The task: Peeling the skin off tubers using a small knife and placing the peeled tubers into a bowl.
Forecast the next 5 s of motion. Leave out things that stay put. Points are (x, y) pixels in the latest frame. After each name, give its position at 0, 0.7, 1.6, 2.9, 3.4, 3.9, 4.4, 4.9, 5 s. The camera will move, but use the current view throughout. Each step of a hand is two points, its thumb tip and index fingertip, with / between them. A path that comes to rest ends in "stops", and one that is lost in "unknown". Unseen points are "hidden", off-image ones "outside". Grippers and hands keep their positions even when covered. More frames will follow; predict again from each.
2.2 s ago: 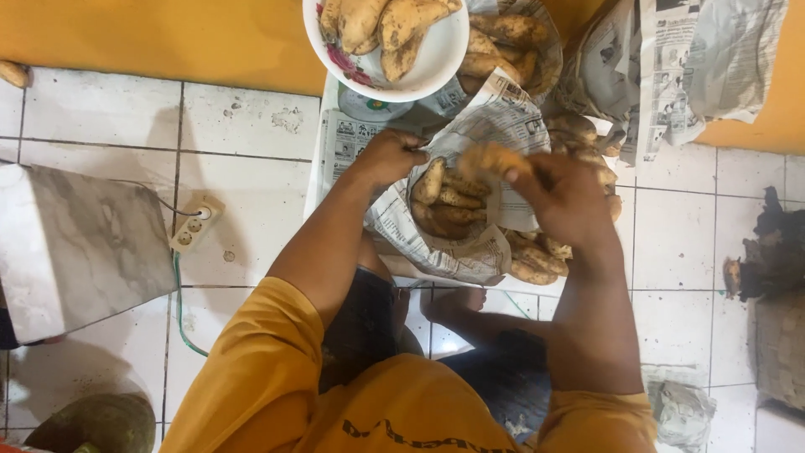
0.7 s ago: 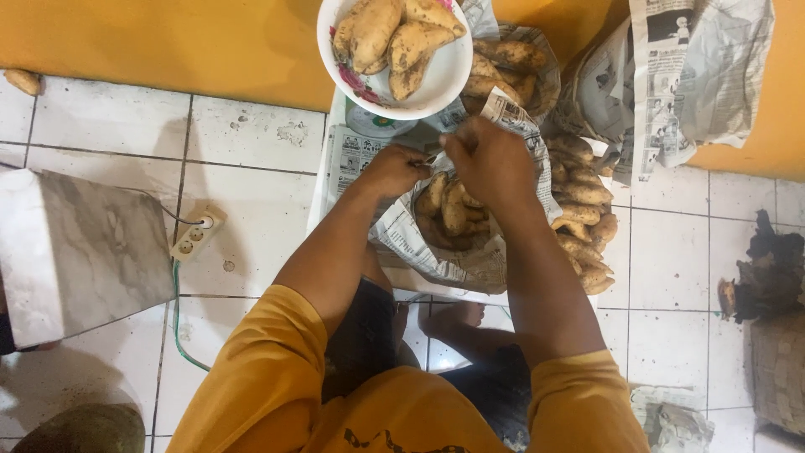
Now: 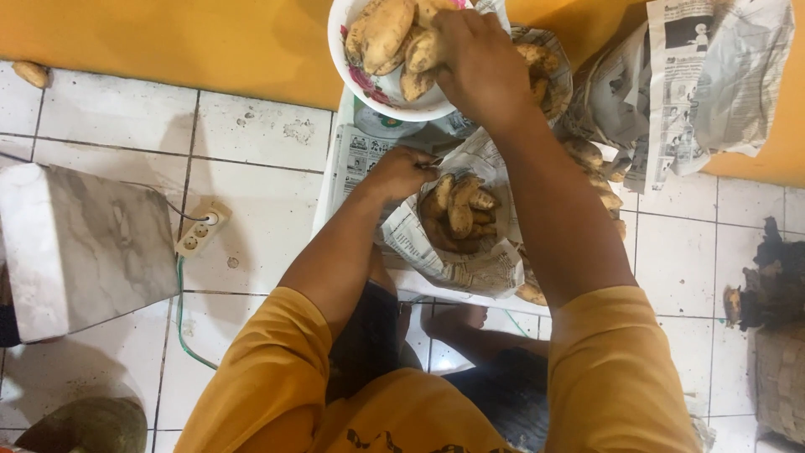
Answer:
newspaper-lined basket: (458, 214) (471, 206) (471, 202) (472, 181) (472, 186) (497, 183) stops
pale tapered tuber: (425, 50) (443, 206) (437, 189) (438, 163) stops
plump pale tuber: (387, 31) (387, 31) (387, 31) (387, 31) (387, 31) (387, 31) (401, 17) (480, 176) (486, 184)
left hand: (434, 177)/(432, 163) (439, 171)/(439, 159) (435, 166)/(433, 162) (415, 130)/(410, 130) (391, 126)/(395, 126) (416, 96)/(411, 68) (404, 45)/(399, 2) (488, 203)/(487, 161) (492, 210)/(491, 173)
right hand: (451, 69)/(441, 20) (464, 208)/(447, 181) (438, 218)/(448, 185) (521, 178)/(536, 169) (531, 220)/(557, 206) (457, 269)/(462, 270) (453, 274)/(459, 273) stops

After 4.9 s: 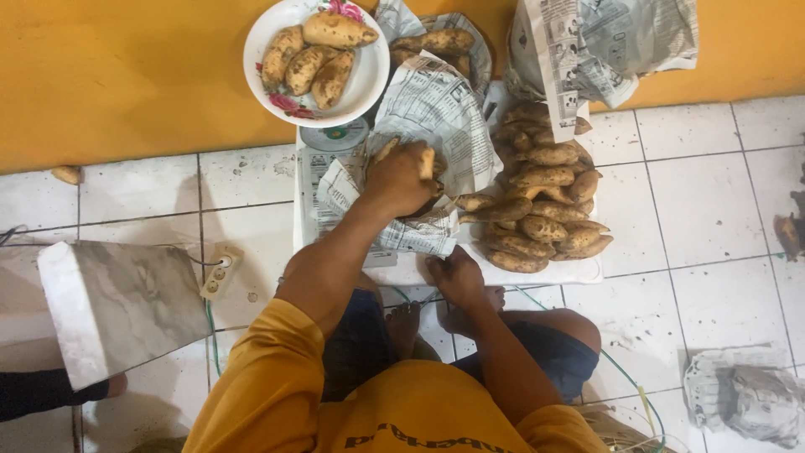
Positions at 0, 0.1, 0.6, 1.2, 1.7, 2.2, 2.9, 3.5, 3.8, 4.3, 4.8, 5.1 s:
plump pale tuber: (425, 164) (435, 170) (436, 181) (435, 168) stops
dirt-streaked tuber: (332, 79) (332, 79) (332, 79) (332, 79) (337, 72) (336, 71) (410, 192) (393, 198) (403, 206) stops
long pale pointed tuber: (340, 30) (340, 30) (340, 30) (340, 30) (340, 30) (340, 30) (340, 30) (340, 30) (340, 30) (340, 30) (361, 29) (361, 12)
left hand: (432, 186)/(426, 148) (440, 192)/(435, 159) (442, 188)/(433, 160) (446, 171)/(428, 158) (341, 100)/(328, 71) (337, 94)/(326, 66) (411, 192)/(396, 173) (362, 203)/(327, 159) (366, 199)/(332, 159) (326, 94)/(310, 68) (344, 47)/(359, 15) (350, 30)/outside
right hand: (429, 262)/(446, 265) (429, 263)/(446, 264) (428, 262)/(438, 273) (428, 265)/(433, 265) (429, 263)/(444, 271) (434, 264)/(443, 262) (412, 216)/(409, 179) (391, 182)/(398, 170) (435, 208)/(436, 195) (559, 301)/(567, 292) (560, 290)/(566, 283) (557, 288)/(565, 283)

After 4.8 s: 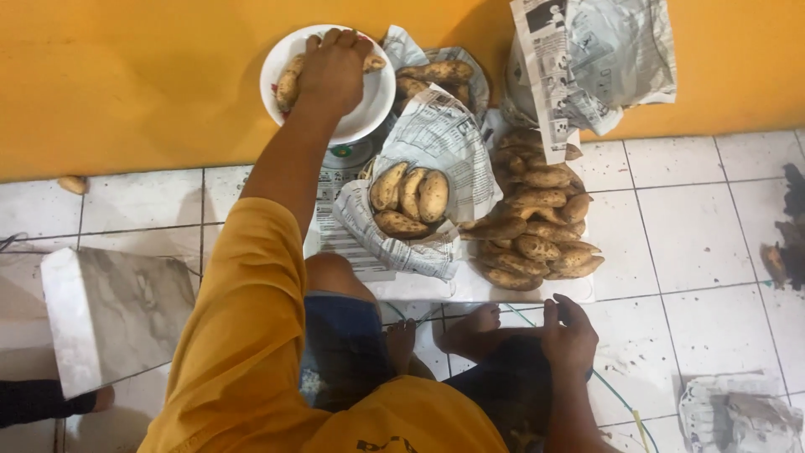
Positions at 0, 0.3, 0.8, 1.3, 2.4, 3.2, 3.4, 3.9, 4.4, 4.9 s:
long pale pointed tuber: (365, 58) (365, 43) (420, 146) (403, 185) hidden (409, 162) (406, 168) (393, 183) stops
curved speckled tuber: (316, 84) (316, 84) (316, 84) (316, 84) (420, 139) (418, 189) stops
slender speckled tuber: (289, 83) (289, 83) (289, 83) (289, 83) (289, 83) (289, 83) (289, 83) (289, 83) (308, 67) (381, 115)
left hand: (348, 73)/(363, 46) (355, 58)/(353, 31) (423, 169)/(416, 145) (412, 154)/(400, 144) (421, 160)/(417, 135) (411, 171)/(418, 148) (411, 177)/(415, 152) (395, 132)/(392, 119) (313, 87)/(294, 74) (381, 136)/(365, 94)
right hand: (550, 306)/(557, 299) (548, 304)/(556, 300) (542, 298)/(550, 296) (539, 301)/(547, 299) (535, 299)/(543, 298) stops

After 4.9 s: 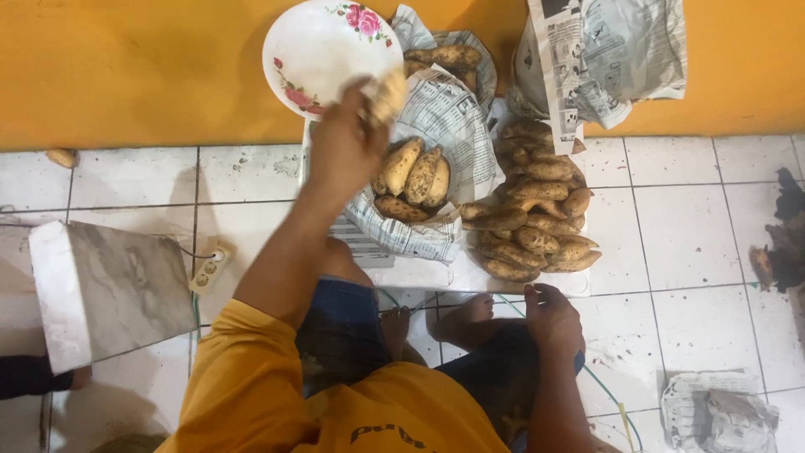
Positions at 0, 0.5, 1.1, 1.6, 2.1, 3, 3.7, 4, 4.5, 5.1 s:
newspaper-lined basket: (419, 171) (419, 171) (419, 171) (417, 161) (419, 157) (437, 168) (434, 170) (430, 176) stops
slender speckled tuber: (386, 97) (386, 148) (408, 145) stops
left hand: (384, 122)/(369, 79) (390, 166)/(380, 138) (356, 180)/(313, 179) (400, 207)/(379, 195) (390, 205)/(373, 186) (397, 191)/(376, 169) (392, 191)/(350, 166) (406, 231)/(410, 224) (437, 354)/(450, 331) (432, 356)/(444, 329)
right hand: (530, 289)/(537, 290) (528, 292)/(537, 292) (520, 281)/(526, 279) (440, 189)/(448, 192) (453, 207)/(446, 214) (441, 214)/(434, 220) (444, 284)/(446, 272) (445, 308)/(448, 299) (507, 268)/(532, 270) (509, 265)/(523, 272)

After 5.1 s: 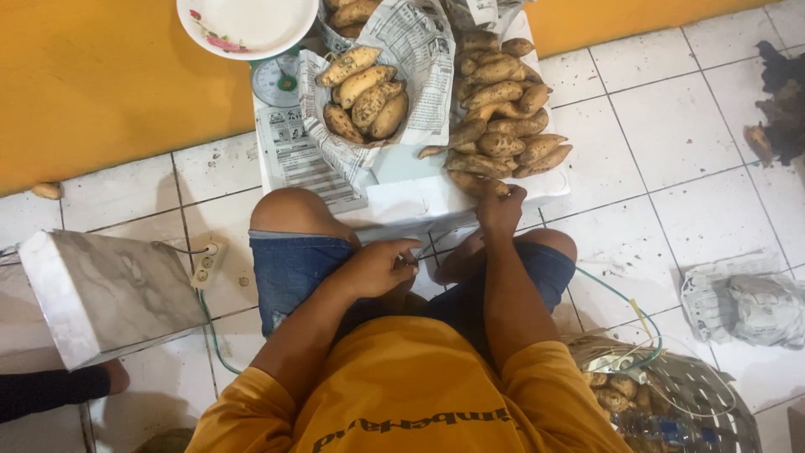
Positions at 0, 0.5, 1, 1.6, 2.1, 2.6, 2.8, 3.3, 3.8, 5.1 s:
tan oblong tuber: (479, 185) (461, 188) (454, 199) (440, 199) (429, 202) (425, 195) (430, 186) (430, 162) (418, 183) (421, 189)
left hand: (414, 271)/(423, 246) (426, 278)/(438, 253) (403, 176)/(403, 150) (373, 146)/(375, 140) (382, 154)/(380, 132) (429, 211)/(430, 203) (430, 201)/(432, 217) (423, 186)/(426, 199) (414, 187)/(420, 212) (424, 194)/(425, 215)
right hand: (486, 181)/(504, 189) (481, 179)/(486, 192) (476, 189)/(479, 201) (462, 190)/(463, 193) (446, 194)/(449, 196) (456, 172)/(447, 189) (457, 168)/(445, 177) (427, 168)/(432, 162) (449, 156)/(433, 173) (439, 164)/(440, 171)

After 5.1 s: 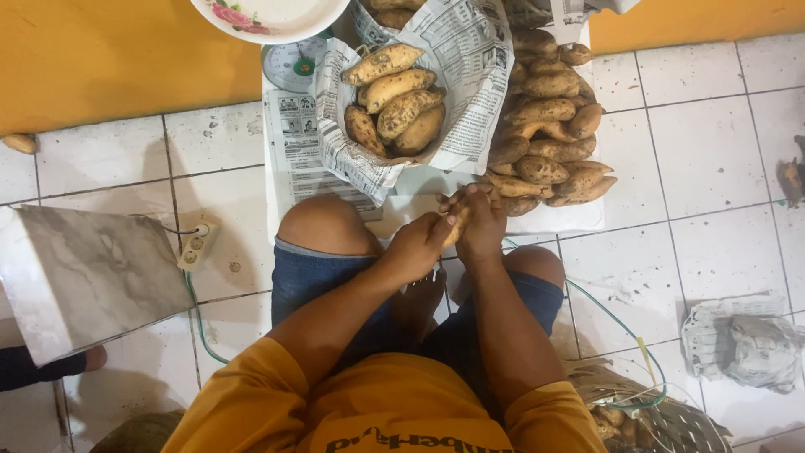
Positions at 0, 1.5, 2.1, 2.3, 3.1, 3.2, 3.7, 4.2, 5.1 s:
tan oblong tuber: (455, 224) (443, 226) (425, 224) (422, 235) (423, 260) (423, 260) (417, 256) (411, 238) (420, 245)
left hand: (452, 218)/(447, 235) (446, 219)/(452, 194) (416, 188)/(424, 210) (426, 198)/(425, 225) (446, 232)/(429, 259) (446, 226)/(428, 257) (439, 217)/(428, 246) (414, 193)/(409, 227) (429, 210)/(420, 235)
right hand: (473, 186)/(473, 193) (451, 268)/(443, 264) (400, 243)/(418, 222) (404, 254)/(410, 236) (413, 293)/(406, 261) (417, 291)/(409, 262) (403, 290)/(398, 251) (396, 260)/(399, 229) (404, 271)/(401, 241)

